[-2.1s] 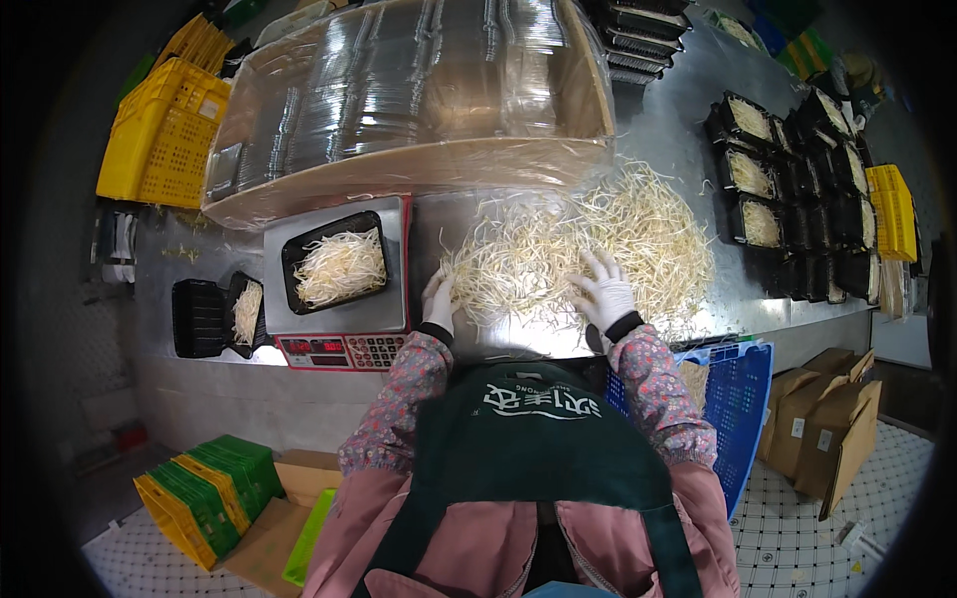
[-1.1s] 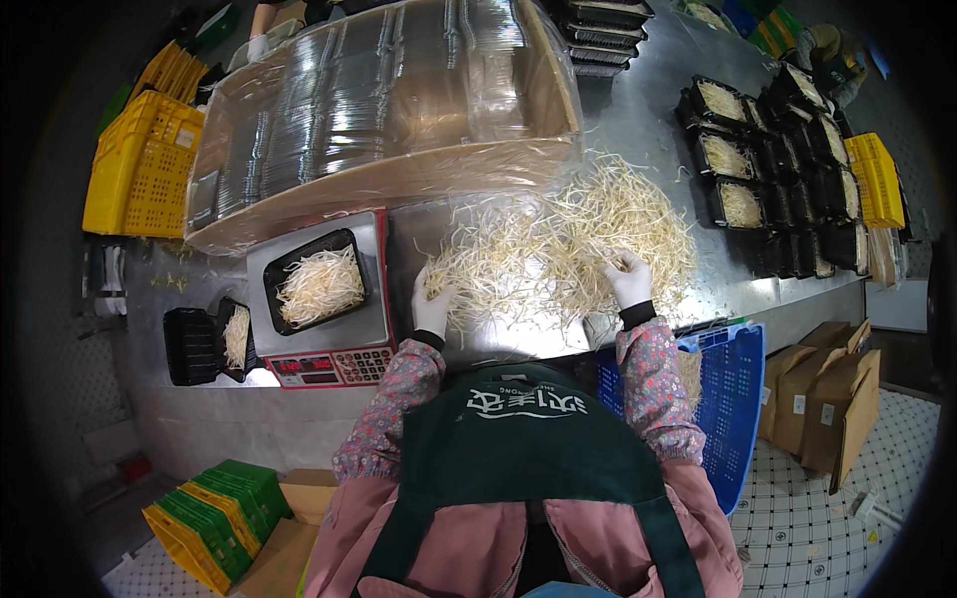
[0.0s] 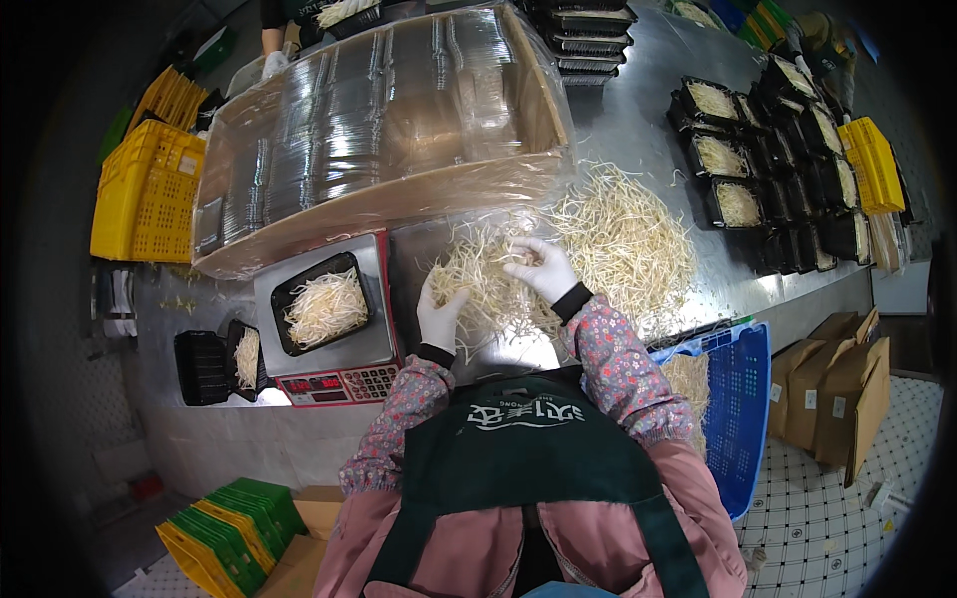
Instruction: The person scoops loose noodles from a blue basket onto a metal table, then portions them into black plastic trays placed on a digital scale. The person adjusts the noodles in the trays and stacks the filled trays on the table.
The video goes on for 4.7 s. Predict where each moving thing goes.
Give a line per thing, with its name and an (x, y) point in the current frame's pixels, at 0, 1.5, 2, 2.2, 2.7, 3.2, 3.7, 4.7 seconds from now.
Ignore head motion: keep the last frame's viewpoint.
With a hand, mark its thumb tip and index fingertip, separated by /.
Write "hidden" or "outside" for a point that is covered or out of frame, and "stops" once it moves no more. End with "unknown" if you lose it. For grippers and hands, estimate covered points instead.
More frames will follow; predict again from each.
left hand: (464, 293)/(443, 270) (440, 289)/(440, 282) (439, 289)/(436, 283) (442, 288)/(438, 283) (468, 281)/(422, 277) (472, 288)/(420, 270) stops
right hand: (513, 265)/(518, 243) (600, 286)/(622, 245) (633, 259)/(635, 250) (610, 257)/(616, 239) (558, 274)/(564, 275) (711, 289)/(703, 280) (502, 300)/(494, 279) (571, 268)/(588, 236)

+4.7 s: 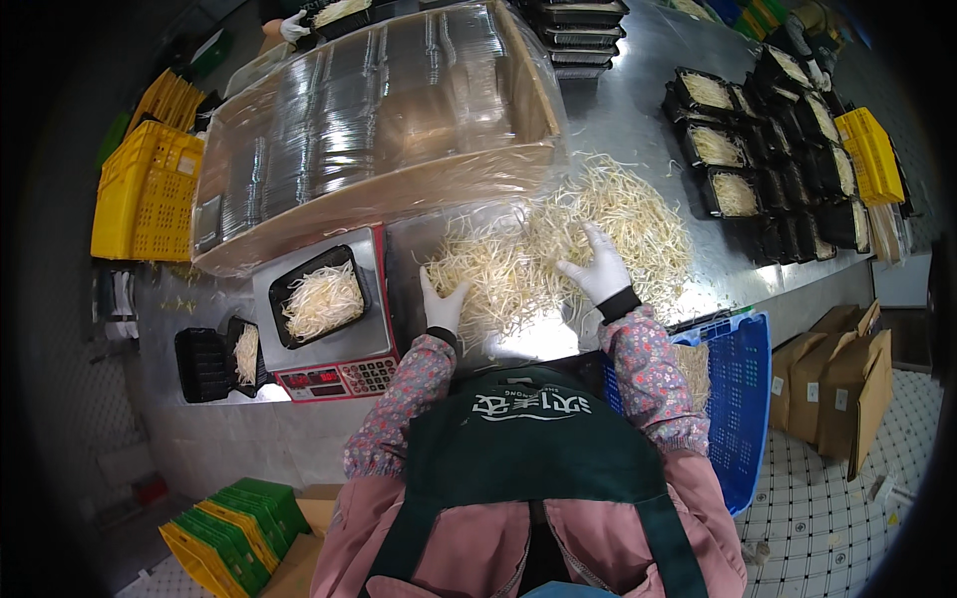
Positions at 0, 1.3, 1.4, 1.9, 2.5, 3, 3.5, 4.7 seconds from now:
bunch of loose pale noodles: (493, 277) (494, 275) (494, 275) (494, 275) (496, 277) (498, 277) (494, 272) (517, 262)
left hand: (468, 283)/(423, 266) (468, 285)/(428, 266) (468, 285)/(429, 266) (460, 286)/(429, 267) (457, 287)/(431, 270) (456, 285)/(431, 271) (485, 269)/(470, 261) (460, 281)/(449, 266)
right hand: (565, 259)/(583, 226) (661, 271)/(660, 266) (739, 282)/(737, 275) (539, 252)/(569, 218) (608, 235)/(627, 208) (550, 259)/(549, 233) (504, 272)/(526, 239) (588, 254)/(590, 247)

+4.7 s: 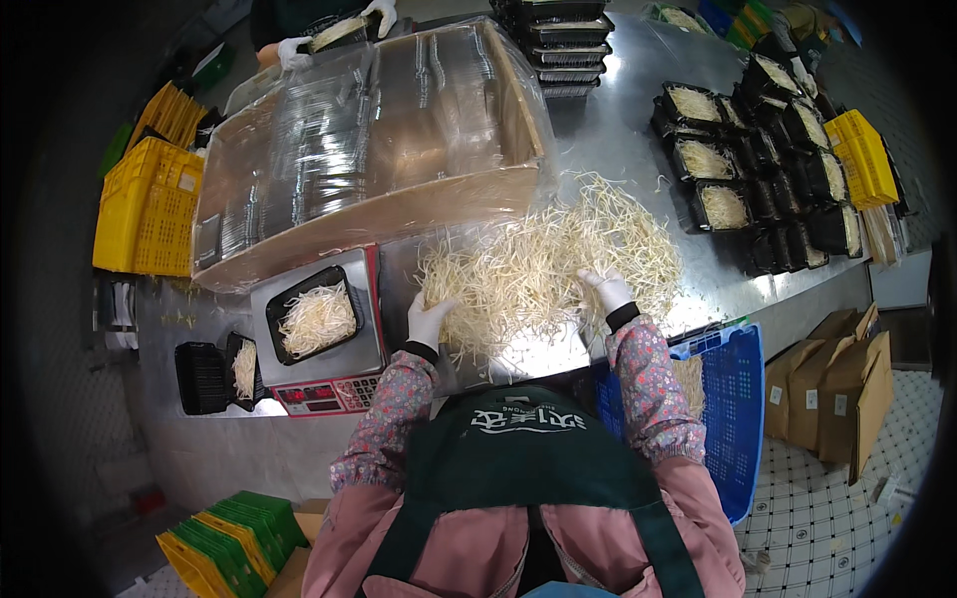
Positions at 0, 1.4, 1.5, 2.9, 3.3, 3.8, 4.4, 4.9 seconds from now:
bunch of loose pale noodles: (508, 281) (510, 283) (510, 283) (510, 291) (510, 291) (510, 291) (497, 291) (481, 292)
left hand: (452, 300)/(442, 285) (433, 305)/(434, 299) (432, 306)/(433, 300) (425, 309)/(419, 302) (426, 311)/(418, 303) (425, 310)/(422, 304) (430, 309)/(418, 303) (420, 307)/(420, 304)
right hand: (577, 272)/(580, 265) (591, 266)/(594, 255) (591, 265)/(595, 253) (580, 299)/(583, 302) (597, 310)/(597, 309) (767, 330)/(757, 318) (562, 267)/(579, 245) (487, 327)/(474, 296)

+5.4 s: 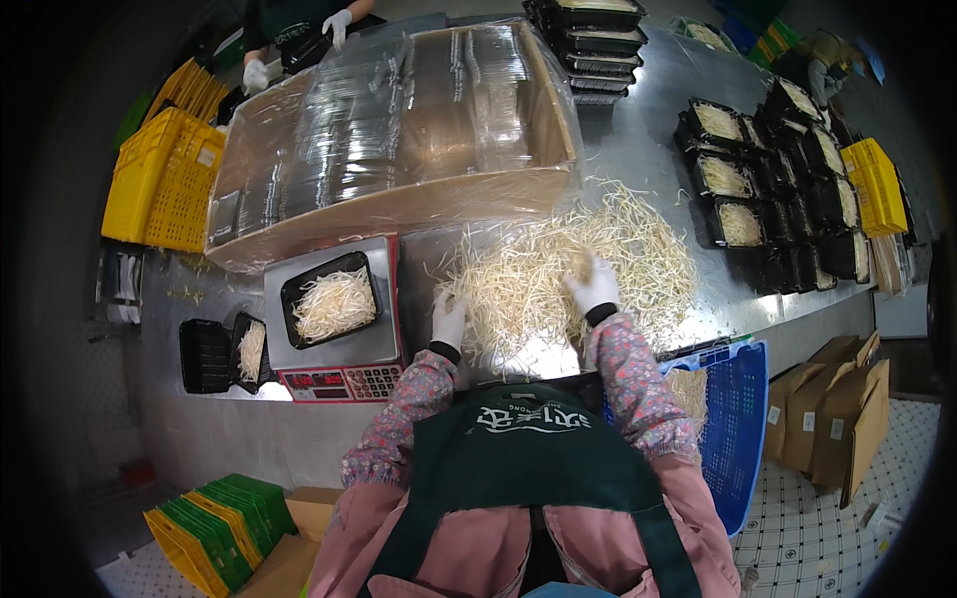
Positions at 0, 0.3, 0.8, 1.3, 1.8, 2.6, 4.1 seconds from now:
bunch of loose pale noodles: (516, 292) (524, 285) (497, 257) (512, 284) (524, 271) (468, 249) (507, 306)
left hand: (467, 296)/(455, 288) (467, 294)/(458, 287) (498, 300)/(498, 285) (494, 372)/(489, 326) (500, 282)/(498, 252) (450, 272)/(439, 237) (483, 312)/(499, 282)
right hand: (570, 278)/(586, 250) (572, 276)/(594, 254) (514, 277)/(525, 230) (551, 354)/(556, 283) (564, 279)/(554, 250) (615, 246)/(626, 223) (619, 267)/(626, 247)

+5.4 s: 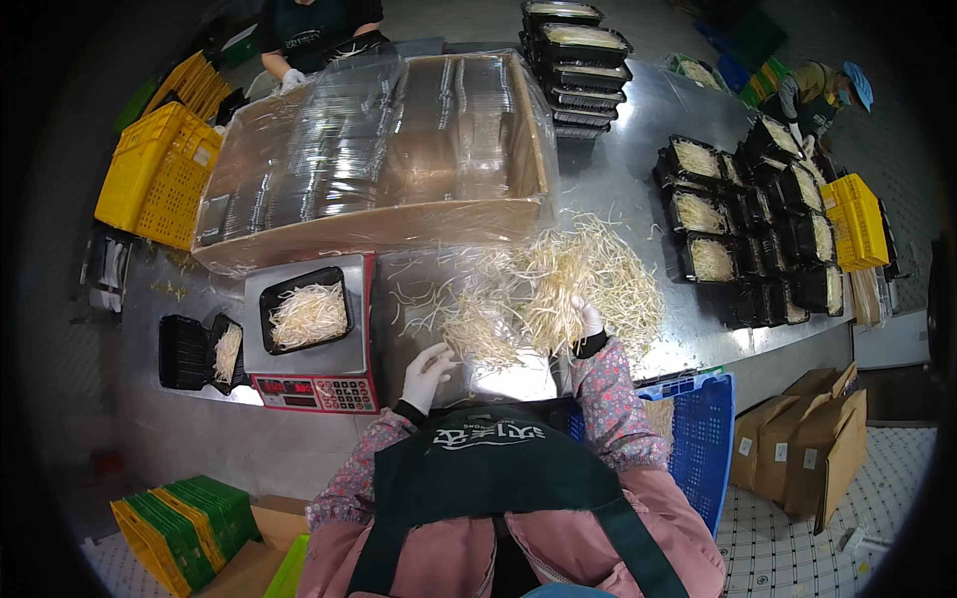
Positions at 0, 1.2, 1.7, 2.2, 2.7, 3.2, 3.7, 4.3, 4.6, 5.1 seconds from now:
black plastic tray filled with pale noodles: (305, 311) (305, 311) (315, 311) (325, 320) stops
bunch of loose pale noodles: (553, 303) (475, 284) (475, 304) (470, 289) (391, 260) (343, 273) (354, 303) (377, 325) (393, 315) (410, 317)
left hand: (446, 360)/(445, 345) (316, 380)/(311, 358) (314, 329)/(316, 309) (324, 337)/(326, 317) (274, 314)/(273, 286) (247, 326)/(267, 301) (330, 331)/(325, 319) (364, 313)/(362, 303) (332, 320)/(330, 314) (380, 359)/(390, 362)
right hand: (570, 299)/(551, 283) (495, 301)/(507, 259) (491, 309)/(527, 255) (483, 310)/(504, 271) (422, 290)/(420, 246) (412, 240)/(373, 227) (414, 272)/(374, 262) (410, 308)/(386, 296) (438, 290)/(400, 282) (458, 296)/(414, 287)

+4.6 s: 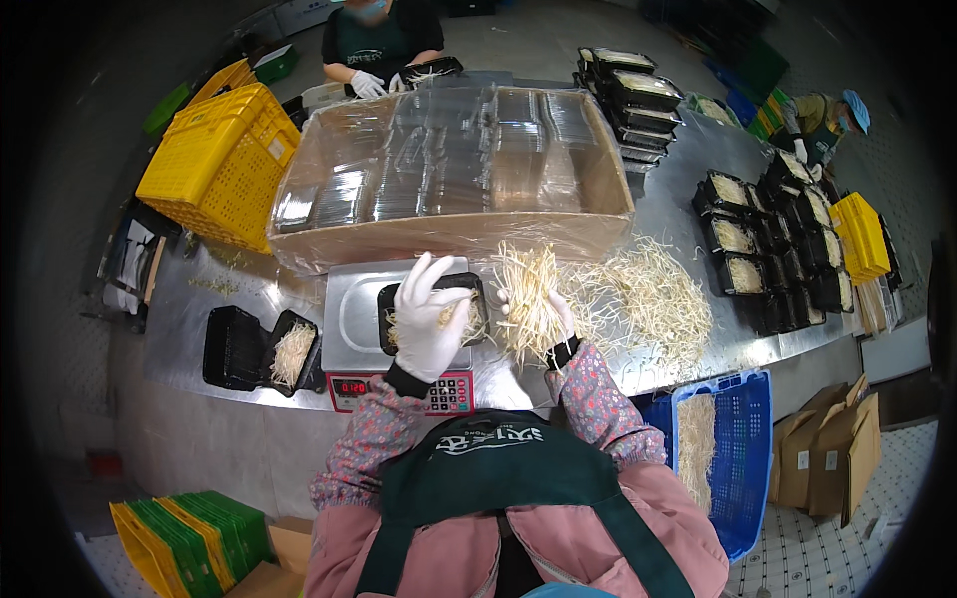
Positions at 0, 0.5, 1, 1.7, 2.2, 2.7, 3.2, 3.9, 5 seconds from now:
bunch of loose pale noodles: (528, 302) (546, 304) (546, 314) (558, 322) (562, 330) (550, 295) (541, 328) stops
left hand: (466, 305)/(466, 299) (499, 349)/(506, 353) (516, 350)/(518, 360) (520, 353)/(526, 367) (524, 367)/(530, 368) (482, 390)/(491, 373) (417, 317)/(404, 286) (304, 296)/(293, 271) (448, 335)/(408, 280)
right hand: (549, 288)/(510, 281) (569, 293)/(527, 286) (567, 310)/(520, 304) (581, 314)/(538, 301) (579, 317)/(543, 308) (548, 291)/(539, 267) (419, 338)/(418, 285) (547, 276)/(557, 219) (495, 258)/(495, 251)

